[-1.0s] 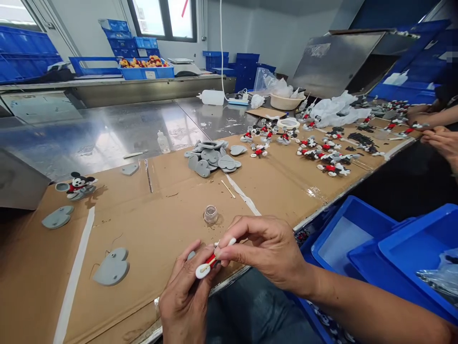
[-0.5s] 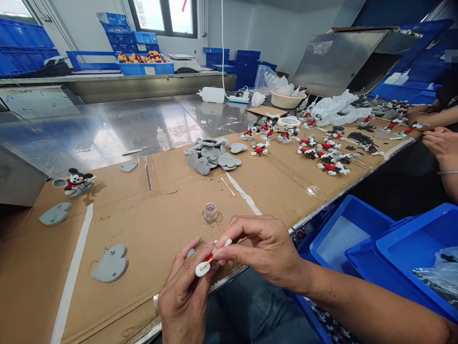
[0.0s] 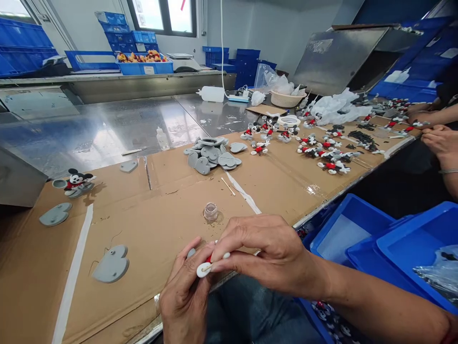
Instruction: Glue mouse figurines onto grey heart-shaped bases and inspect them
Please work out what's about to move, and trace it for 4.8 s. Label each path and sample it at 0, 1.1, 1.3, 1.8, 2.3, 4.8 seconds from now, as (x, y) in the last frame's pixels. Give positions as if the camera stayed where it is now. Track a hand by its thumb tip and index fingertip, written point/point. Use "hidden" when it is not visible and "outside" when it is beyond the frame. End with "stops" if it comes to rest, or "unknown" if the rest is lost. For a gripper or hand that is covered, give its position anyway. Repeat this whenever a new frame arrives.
wooden cotton swab: (215, 263) (222, 196) (224, 200) (219, 250) (218, 255) (245, 222)
right hand: (213, 267)/(210, 273) (219, 192)/(223, 195) (224, 195)/(229, 196) (216, 255)/(222, 246) (214, 257)/(218, 255) (243, 222)/(247, 221)

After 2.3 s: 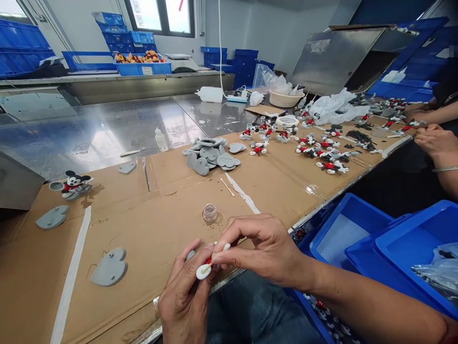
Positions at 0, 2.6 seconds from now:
wooden cotton swab: (216, 258) (244, 224)
right hand: (212, 260)/(216, 258) (241, 225)/(246, 223)

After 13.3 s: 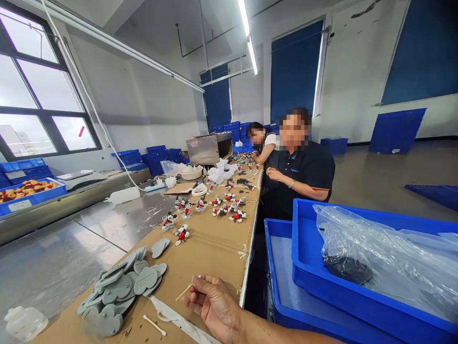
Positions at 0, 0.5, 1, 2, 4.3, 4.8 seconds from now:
wooden cotton swab: (185, 291) (179, 305) (165, 324) hidden outside outside
right hand: (195, 276)/(197, 282) (184, 292)/(189, 295) (170, 311)/(176, 308) unknown

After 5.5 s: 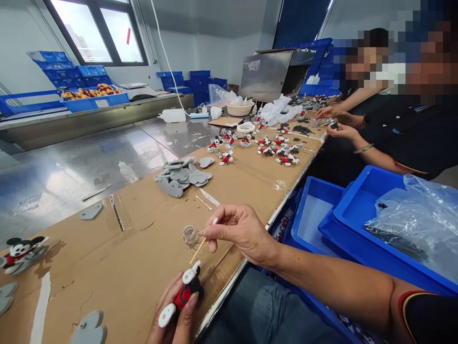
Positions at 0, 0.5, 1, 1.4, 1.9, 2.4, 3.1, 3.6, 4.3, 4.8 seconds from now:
wooden cotton swab: (203, 241) (202, 250) (202, 250) (202, 247) (196, 222) (197, 220) (182, 287) (183, 287) (183, 287) (190, 232)
right hand: (205, 235)/(209, 231) (204, 253)/(209, 241) (201, 255)/(208, 241) (201, 248)/(208, 238) (192, 218)/(199, 220) (192, 216)/(200, 217) (176, 288)/(188, 276) (176, 289)/(188, 278) (178, 287)/(188, 279) (185, 230)/(196, 227)

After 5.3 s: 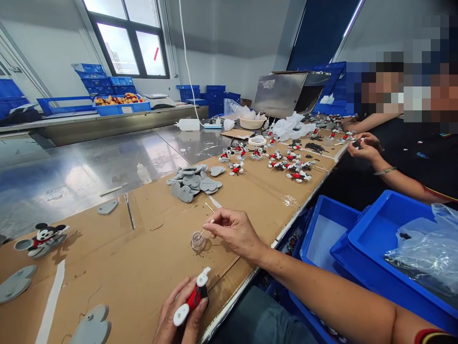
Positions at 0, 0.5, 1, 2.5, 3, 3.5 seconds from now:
wooden cotton swab: (206, 228) (201, 281) (196, 286) (229, 232) (209, 231) (215, 244)
right hand: (201, 225)/(207, 227) (200, 283)/(208, 269) (195, 294)/(203, 278) (233, 225)/(238, 228) (206, 226)/(209, 230) (214, 243)/(219, 238)

